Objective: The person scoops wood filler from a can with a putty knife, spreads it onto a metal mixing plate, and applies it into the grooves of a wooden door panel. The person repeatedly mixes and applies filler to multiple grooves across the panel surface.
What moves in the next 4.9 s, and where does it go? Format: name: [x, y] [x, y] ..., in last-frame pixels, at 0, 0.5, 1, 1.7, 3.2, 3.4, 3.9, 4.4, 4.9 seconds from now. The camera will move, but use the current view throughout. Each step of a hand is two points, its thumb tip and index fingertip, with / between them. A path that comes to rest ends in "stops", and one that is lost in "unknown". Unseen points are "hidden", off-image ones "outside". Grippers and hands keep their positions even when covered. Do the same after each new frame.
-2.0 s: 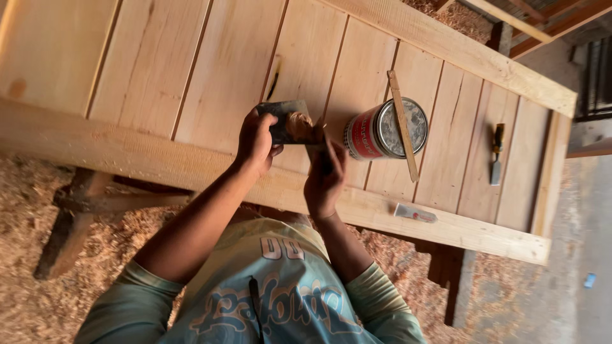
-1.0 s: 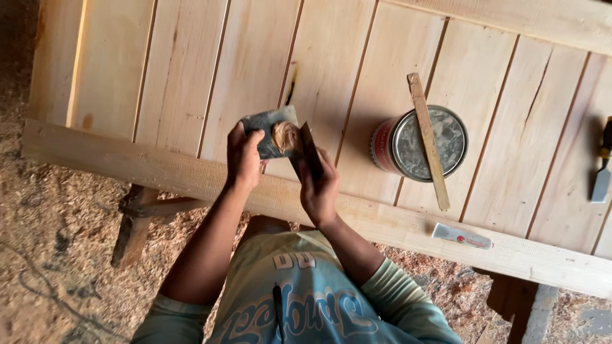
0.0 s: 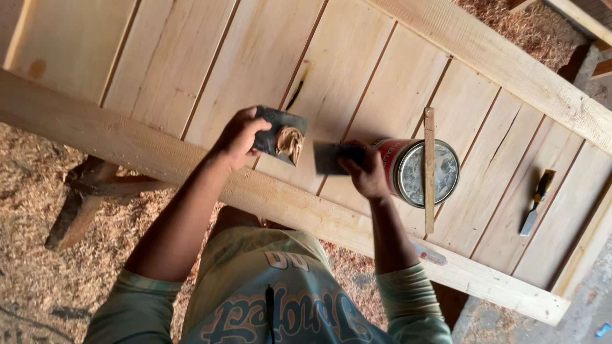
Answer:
dark metal plate with wood filler: [280, 135] [278, 134] [239, 127] [238, 149] [239, 136] [236, 136] [244, 139] stops
flat metal putty scraper: [335, 159] [293, 151] [293, 101] [300, 95] [297, 81] [304, 93] [299, 90] [291, 113] [307, 82]
left hand: [266, 124]/[272, 120] [267, 122]/[269, 123] [223, 123]/[223, 118] [225, 146]/[227, 142] [231, 136]/[230, 133] [227, 137]/[226, 135] [235, 138]/[235, 135] [239, 141]/[239, 138] [236, 142]/[236, 140]
right hand: [339, 160]/[337, 151] [300, 154]/[277, 151] [305, 101]/[284, 97] [310, 100]/[294, 92] [304, 86]/[288, 84] [315, 101]/[297, 96] [310, 95]/[291, 86] [298, 116]/[284, 111] [314, 89]/[296, 81]

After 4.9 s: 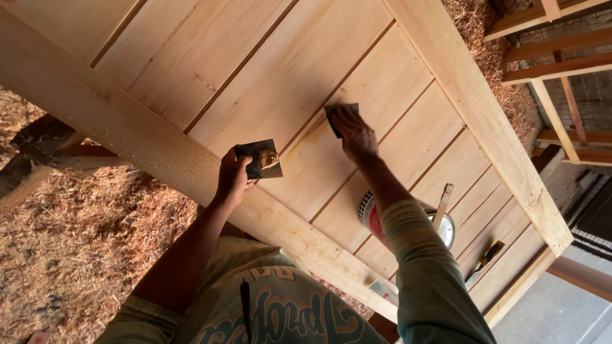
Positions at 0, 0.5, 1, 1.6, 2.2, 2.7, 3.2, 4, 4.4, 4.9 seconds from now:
dark metal plate with wood filler: [258, 161] [262, 160] [260, 168] [263, 152] [268, 152] [268, 146] [273, 134] [297, 139] [300, 139] [268, 127]
flat metal putty scraper: [341, 118] [345, 108] [302, 150] [312, 155] [316, 159] [316, 154] [323, 155] [327, 184] [326, 171] [346, 120]
left hand: [249, 157]/[248, 153] [253, 158]/[252, 155] [256, 166]/[254, 163] [252, 150]/[252, 144] [255, 148]/[257, 144] [254, 144]/[255, 139] [258, 129]/[263, 127] [285, 136]/[287, 131] [290, 136]/[294, 131] [258, 124]/[259, 117]
right hand: [346, 126]/[331, 114] [352, 117]/[345, 103] [308, 157]/[299, 146] [316, 159]/[315, 147] [322, 160]/[322, 146] [326, 156]/[327, 143] [333, 164]/[334, 152] [330, 190]/[330, 174] [342, 180]/[318, 164] [345, 123]/[337, 114]

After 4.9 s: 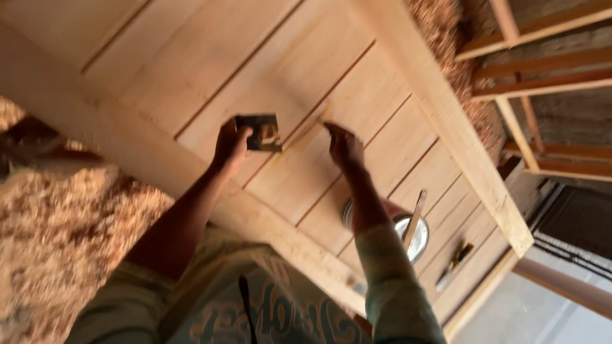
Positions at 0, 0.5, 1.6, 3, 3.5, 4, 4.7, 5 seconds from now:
dark metal plate with wood filler: [258, 133] [245, 144] [252, 153] [264, 128] [250, 142] [251, 151] [240, 156] [239, 160]
flat metal putty scraper: [332, 128] [323, 132] [313, 147] [327, 131] [327, 115] [331, 126] [308, 135] [298, 150]
left hand: [249, 130]/[249, 123] [235, 141]/[234, 139] [244, 150]/[243, 147] [255, 129]/[255, 125] [240, 139]/[241, 134] [242, 150]/[241, 145] [231, 154]/[230, 150] [228, 159]/[228, 152]
right hand: [331, 130]/[323, 122] [323, 143]/[315, 125] [316, 153]/[309, 142] [333, 141]/[322, 132] [336, 120]/[319, 112] [342, 137]/[323, 126] [315, 145]/[303, 125] [308, 158]/[293, 142]

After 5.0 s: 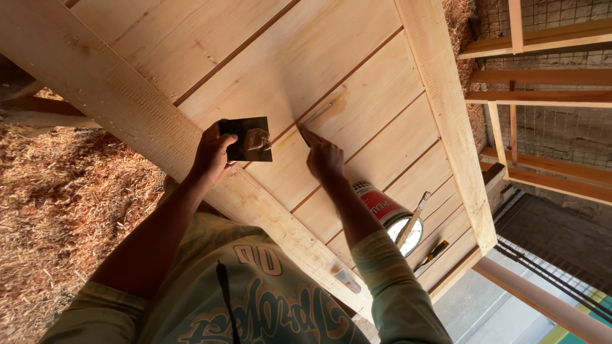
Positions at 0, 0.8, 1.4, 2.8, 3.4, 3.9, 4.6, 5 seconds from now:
dark metal plate with wood filler: [246, 140] [261, 139] [281, 136] [207, 130] [188, 139] [210, 143] [128, 143] [139, 142]
flat metal putty scraper: [307, 136] [349, 105] [347, 100] [302, 142] [232, 159] [242, 177] [201, 56] [209, 42]
left hand: [235, 137]/[235, 129] [251, 135]/[252, 131] [272, 133]/[272, 128] [191, 129]/[191, 121] [171, 139]/[172, 129] [197, 141]/[201, 134] [112, 151]/[108, 135] [126, 153]/[126, 140]
right hand: [317, 146]/[303, 127] [360, 112]/[342, 105] [359, 112]/[341, 104] [303, 150]/[293, 134] [236, 174]/[238, 153] [258, 186]/[230, 171] [214, 69]/[194, 46] [220, 61]/[206, 41]

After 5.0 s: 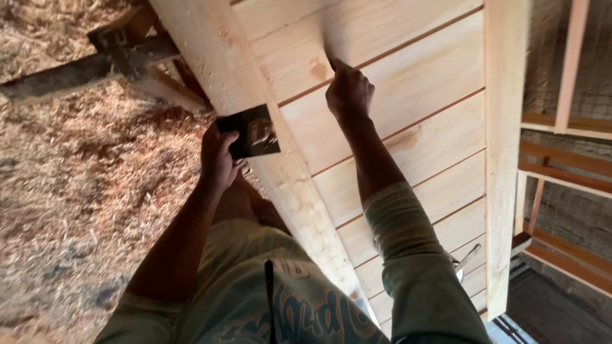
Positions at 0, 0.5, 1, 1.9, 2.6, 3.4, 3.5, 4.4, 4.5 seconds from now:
dark metal plate with wood filler: [249, 132] [239, 129] [227, 134] [261, 120] [311, 199] [233, 186] [229, 193] [234, 159] [233, 167]
flat metal putty scraper: [334, 61] [279, 81] [288, 80] [318, 108] [357, 246] [247, 263] [227, 267] [304, 198] [313, 202]
left hand: [236, 138]/[238, 127] [224, 129]/[226, 118] [213, 134]/[213, 123] [250, 125]/[250, 120] [301, 194]/[301, 184] [226, 174]/[236, 168] [225, 180]/[237, 176] [217, 150]/[218, 144] [224, 153]/[226, 146]
right hand: [338, 79]/[330, 60] [295, 86]/[272, 69] [293, 87]/[274, 79] [328, 115]/[324, 97] [357, 255]/[362, 242] [270, 286]/[241, 265] [239, 279]/[216, 261] [302, 212]/[297, 196] [313, 205]/[313, 190]

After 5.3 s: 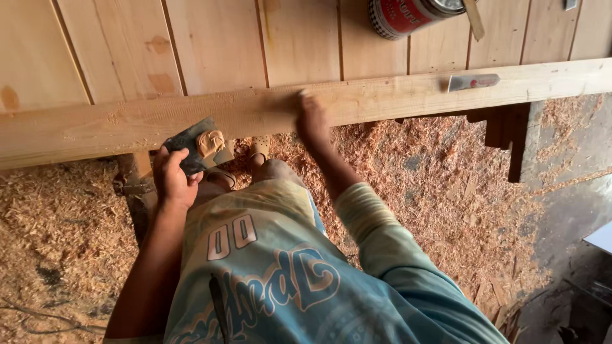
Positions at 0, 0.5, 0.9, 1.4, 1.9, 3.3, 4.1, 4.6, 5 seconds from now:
dark metal plate with wood filler: [199, 148] [201, 146] [201, 141] [194, 167] [95, 243] outside outside outside outside
flat metal putty scraper: [304, 97] [385, 81] [387, 103] [289, 88] [103, 148] outside [83, 137] [87, 122] outside
left hand: [183, 151]/[184, 145] [185, 147]/[185, 142] [186, 144]/[183, 137] [178, 170]/[177, 162] [80, 255]/[82, 246] outside outside outside outside
right hand: [308, 99]/[302, 95] [385, 73]/[373, 69] [389, 102]/[383, 91] [274, 82]/[284, 83] [97, 152]/[74, 139] [1, 177]/outside [75, 135]/[63, 127] [89, 127]/[86, 118] outside

